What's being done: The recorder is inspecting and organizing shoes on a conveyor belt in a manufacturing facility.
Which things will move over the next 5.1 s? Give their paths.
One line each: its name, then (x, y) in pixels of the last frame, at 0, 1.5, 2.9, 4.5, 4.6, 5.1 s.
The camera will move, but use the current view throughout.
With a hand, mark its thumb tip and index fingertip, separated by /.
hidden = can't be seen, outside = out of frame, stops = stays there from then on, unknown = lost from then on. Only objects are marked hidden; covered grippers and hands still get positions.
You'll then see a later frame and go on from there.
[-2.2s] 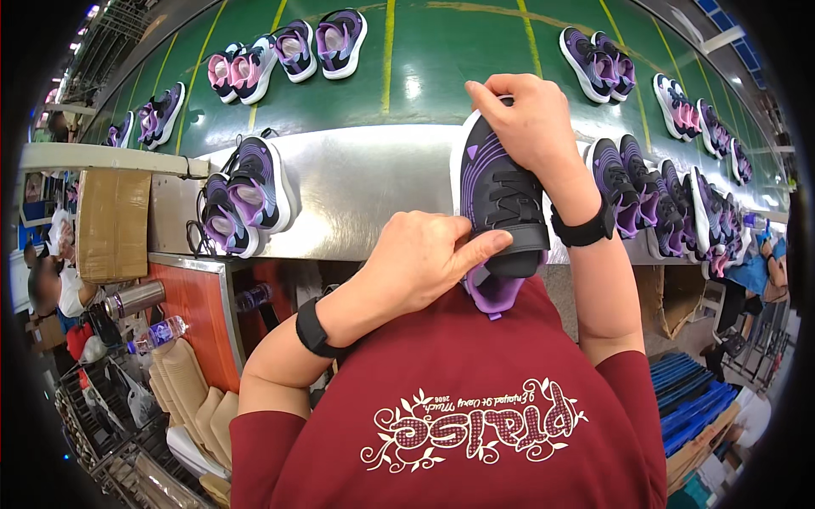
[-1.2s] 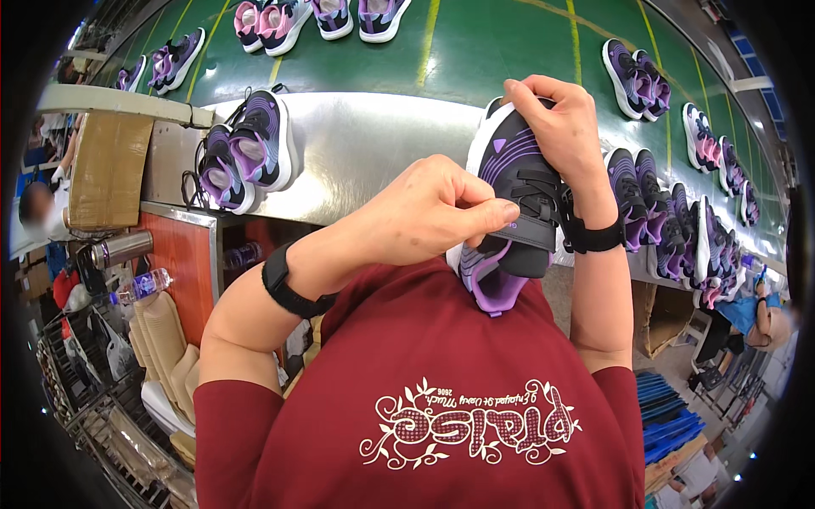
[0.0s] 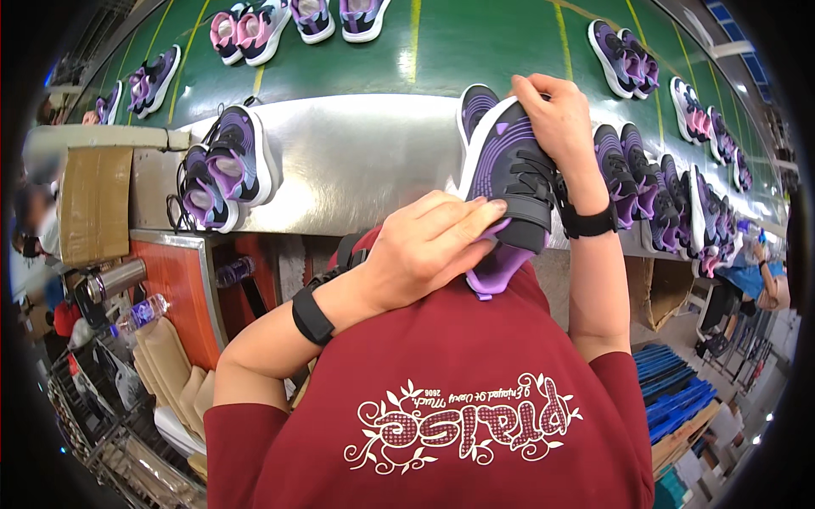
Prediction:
black and purple sneaker: (512, 197) (473, 28) (529, 33) stops
black and purple sneaker: (475, 115) (532, 39) (575, 45) stops
black and purple sneaker: (614, 174) (602, 177) (391, 26) (371, 15) stops
black and purple sneaker: (641, 173) (634, 166) (428, 1) (420, 8) stops
black and purple sneaker: (312, 18) (312, 18) (266, 136) (264, 146) stops
black and purple sneaker: (363, 18) (363, 18) (324, 128) (316, 132) stops
white, navy and pink sneaker: (264, 31) (264, 31) (264, 31) (509, 147) (517, 150) (504, 163)
left hand: (477, 244)/(499, 203) (537, 74)/(527, 46) (303, 182)/(291, 157) (498, 220)/(508, 202) (521, 196)/(534, 179) (493, 199)/(510, 184)
right hand: (518, 81)/(518, 90) (613, 210)/(626, 206) (404, 27)/(420, 20) (502, 189)/(513, 167) (504, 197)/(516, 164) (509, 200)/(514, 172)

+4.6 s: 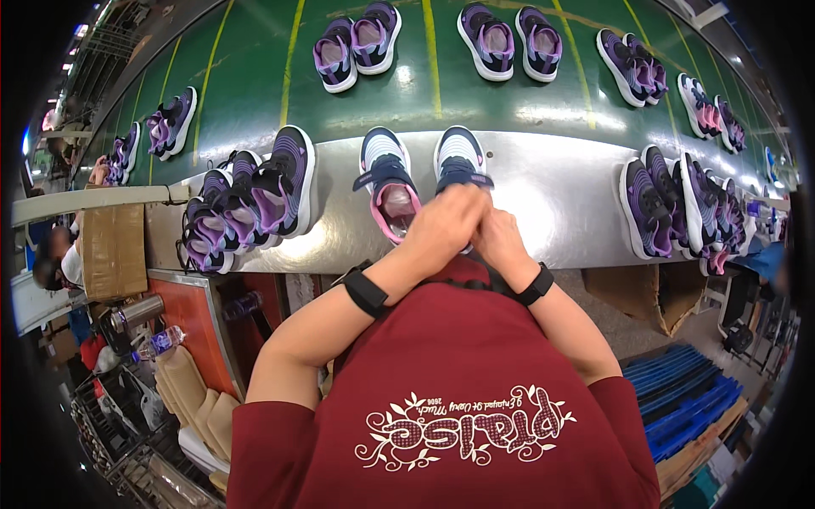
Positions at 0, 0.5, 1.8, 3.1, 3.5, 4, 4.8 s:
white, navy and pink sneaker: (461, 176) (456, 189) (456, 191) (478, 182) stops
left hand: (472, 221)/(483, 203) (448, 227)/(463, 210) (446, 231)/(460, 218) (409, 207)/(414, 192) (413, 216)/(417, 206) (364, 174)/(359, 185) (394, 197)/(392, 214)
right hand: (466, 222)/(473, 187) (472, 223)/(477, 195) (467, 213)/(476, 235) (425, 205)/(427, 181) (425, 209)/(429, 183) (382, 239)/(404, 230) (400, 234)/(413, 235)

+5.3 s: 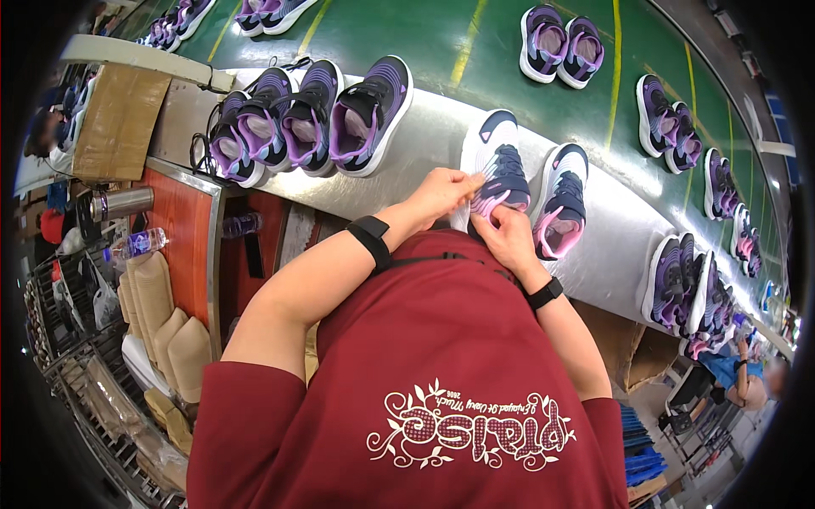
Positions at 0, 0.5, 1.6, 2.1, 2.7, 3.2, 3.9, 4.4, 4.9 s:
white, navy and pink sneaker: (497, 169) (502, 170) (494, 172) (478, 166) (464, 164) (458, 63) (445, 20) stops
white, navy and pink sneaker: (560, 201) (560, 201) (560, 201) (560, 201) (539, 192) (510, 78) (489, 32) stops
black and purple sneaker: (255, 14) (255, 14) (255, 14) (255, 14) (255, 14) (255, 14) (290, 3) (375, 20) (471, 158)
black and purple sneaker: (287, 13) (287, 13) (287, 13) (287, 13) (287, 13) (287, 13) outside (434, 14) (529, 165)
left hand: (482, 176)/(467, 200) (499, 195)/(475, 201) (490, 180)/(479, 200) (468, 180)/(450, 193) (497, 249)/(529, 217) (488, 126)/(485, 91) (332, 42)/(323, 29) (461, 106)/(446, 82) (497, 238)/(504, 220)
right hand: (475, 217)/(487, 223) (482, 219)/(489, 222) (476, 223)/(491, 230) (459, 217)/(473, 222) (582, 193)/(562, 176) (565, 192)/(545, 185) (495, 236)/(489, 234) (533, 173)/(537, 156) (514, 197)/(541, 171)

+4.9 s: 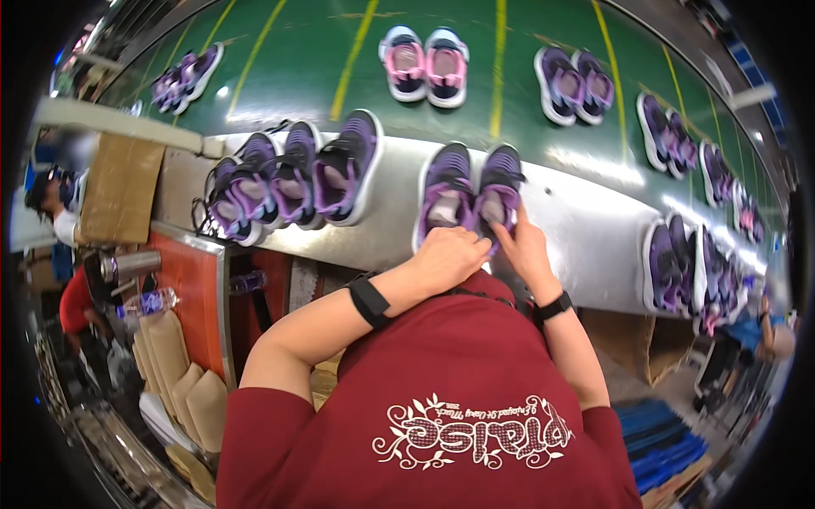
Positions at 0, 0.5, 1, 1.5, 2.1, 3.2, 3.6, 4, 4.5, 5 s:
black and purple sneaker: (498, 193) (521, 223) (518, 222) (510, 219) (514, 216) (506, 216) (532, 204) stops
left hand: (483, 267)/(487, 249) (507, 220)/(514, 208) (498, 228)/(516, 216) (496, 245)/(516, 227) (500, 247)/(515, 238) (431, 228)/(425, 209) (428, 216)/(427, 199) (418, 219)/(423, 204) (445, 240)/(456, 226) (450, 245)/(457, 233)
right hand: (496, 226)/(518, 196) (515, 250)/(532, 220) (520, 253)/(528, 225) (512, 259)/(520, 227) (529, 220)/(530, 239) (522, 242)/(532, 216) (493, 224)/(504, 203) (464, 214)/(462, 197) (466, 210)/(467, 205) (462, 247)/(468, 210)

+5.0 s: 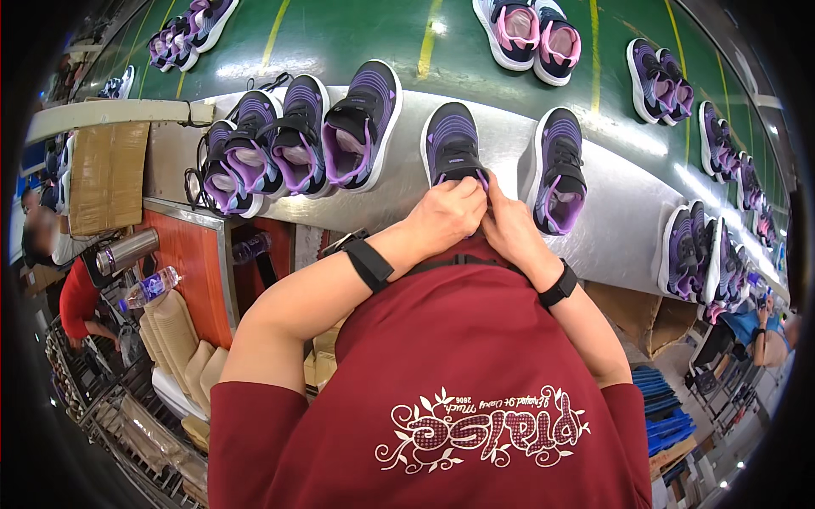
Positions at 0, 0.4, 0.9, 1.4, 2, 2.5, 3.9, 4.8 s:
black and purple sneaker: (455, 162) (449, 174) (458, 166) (466, 165) (468, 157) (473, 158) (465, 170) (485, 176)
left hand: (471, 211)/(479, 198) (449, 203)/(450, 192) (464, 152)/(457, 170) (467, 161)/(464, 163) (483, 169)/(467, 193) (463, 154)/(455, 195) (458, 177)/(449, 202) (494, 161)/(476, 178)
right hand: (482, 212)/(489, 172) (497, 190)/(498, 173) (455, 212)/(471, 210) (466, 204)/(483, 210) (473, 201)/(488, 212) (474, 198)/(493, 208) (458, 219)/(471, 218) (481, 214)/(499, 223)

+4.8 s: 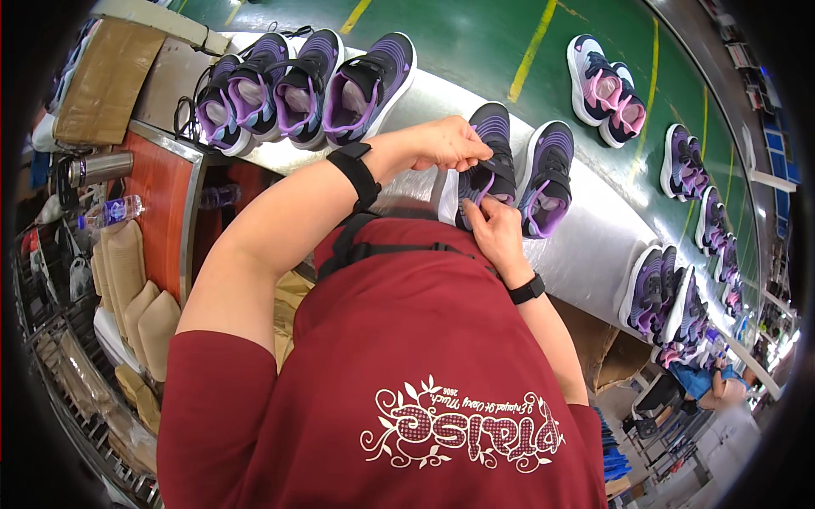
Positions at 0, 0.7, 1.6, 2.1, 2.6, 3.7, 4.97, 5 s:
black and purple sneaker: (481, 165) (483, 157) (489, 165) (475, 167) (504, 160) (501, 21) stops
black and purple sneaker: (546, 179) (546, 179) (546, 179) (546, 179) (546, 183) (545, 47) stops
black and purple sneaker: hidden hidden hidden outside outside outside (474, 164) (474, 164)
black and purple sneaker: hidden hidden hidden outside outside outside (612, 246) (611, 245)
left hand: (494, 153)/(471, 165) (478, 176)/(460, 195) (488, 178)/(454, 196) (441, 178)/(431, 157) (514, 237)/(530, 217) outside (530, 204)/(549, 188) (525, 203)/(543, 188)
right hand: (466, 203)/(481, 217) (469, 206)/(483, 220) (476, 204)/(491, 219) (493, 194)/(497, 183) (567, 208)/(571, 197) (548, 223)/(568, 209) (531, 236)/(553, 208) (534, 236)/(555, 209)

